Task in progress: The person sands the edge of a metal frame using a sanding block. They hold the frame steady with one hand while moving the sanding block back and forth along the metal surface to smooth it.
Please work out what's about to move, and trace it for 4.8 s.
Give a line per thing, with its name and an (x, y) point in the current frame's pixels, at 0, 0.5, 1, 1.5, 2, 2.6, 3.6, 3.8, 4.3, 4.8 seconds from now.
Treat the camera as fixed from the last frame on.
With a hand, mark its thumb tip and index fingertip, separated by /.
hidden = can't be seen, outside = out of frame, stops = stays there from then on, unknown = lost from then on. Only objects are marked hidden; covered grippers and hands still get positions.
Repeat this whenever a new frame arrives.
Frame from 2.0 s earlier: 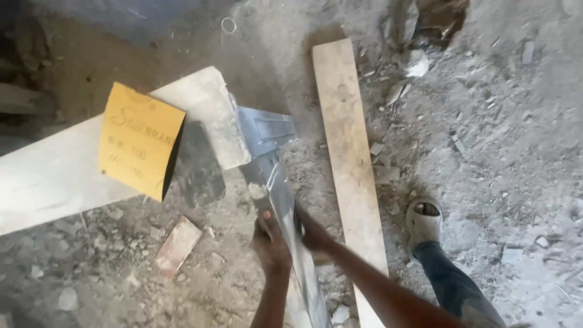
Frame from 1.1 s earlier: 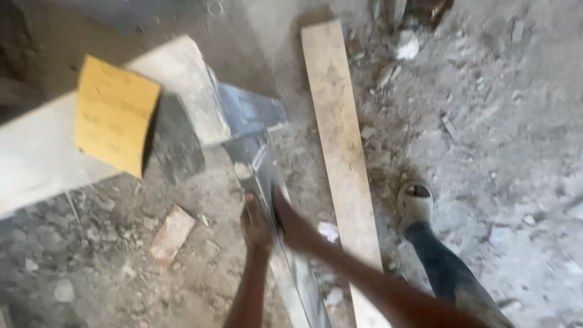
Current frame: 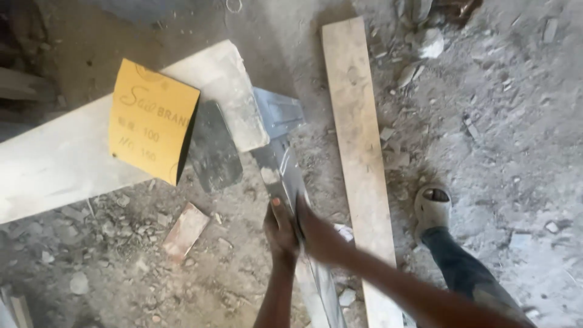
small dark sanding block: (300, 219) (301, 206) (307, 222) (306, 201) (313, 249) (302, 204) (320, 279) (315, 247) (321, 318) (321, 316)
left hand: (275, 203)/(292, 205) (273, 194)/(288, 197) (275, 199)/(284, 196) (273, 200)/(286, 198) (277, 202)/(290, 197) (275, 202)/(285, 196) (277, 206)/(292, 196) (281, 200)/(294, 196) (279, 209)/(297, 215) (281, 224)/(290, 244)
right hand: (288, 224)/(298, 193) (307, 221)/(298, 181) (310, 243)/(298, 201) (311, 216)/(299, 180) (326, 266)/(309, 220) (312, 221)/(289, 180) (341, 297)/(318, 253) (327, 266)/(304, 224) outside/(315, 276) outside/(316, 306)

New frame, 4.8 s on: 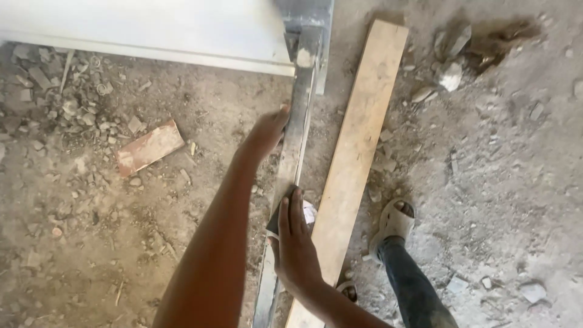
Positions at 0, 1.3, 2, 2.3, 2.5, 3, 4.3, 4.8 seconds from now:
small dark sanding block: (281, 215) (294, 121) (297, 89) (302, 68) (299, 112) (304, 88) (284, 188) (288, 155)
left hand: (288, 108)/(284, 135) (269, 289)/(260, 286) (269, 285)/(263, 287) (271, 292)/(258, 287) (271, 289)/(257, 285) (274, 287)/(262, 284) (272, 282)/(262, 280) (264, 278)/(267, 277)
right hand: (270, 239)/(284, 198) (291, 141)/(290, 107) (300, 102)/(296, 65) (289, 83)/(299, 45) (296, 136)/(293, 100) (295, 104)/(300, 66) (300, 205)/(274, 170) (268, 173)/(284, 134)

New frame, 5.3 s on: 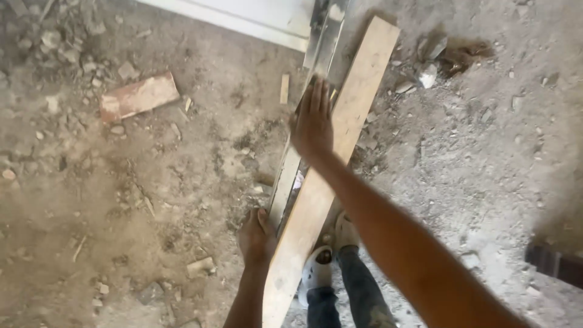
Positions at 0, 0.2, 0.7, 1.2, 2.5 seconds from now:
small dark sanding block: (312, 95) (290, 170) (299, 127) (312, 51) (318, 65)
right hand: (294, 115)/(310, 83) (279, 194)/(284, 156) (307, 140)/(292, 103) (303, 76)/(303, 18) (334, 93)/(309, 63)

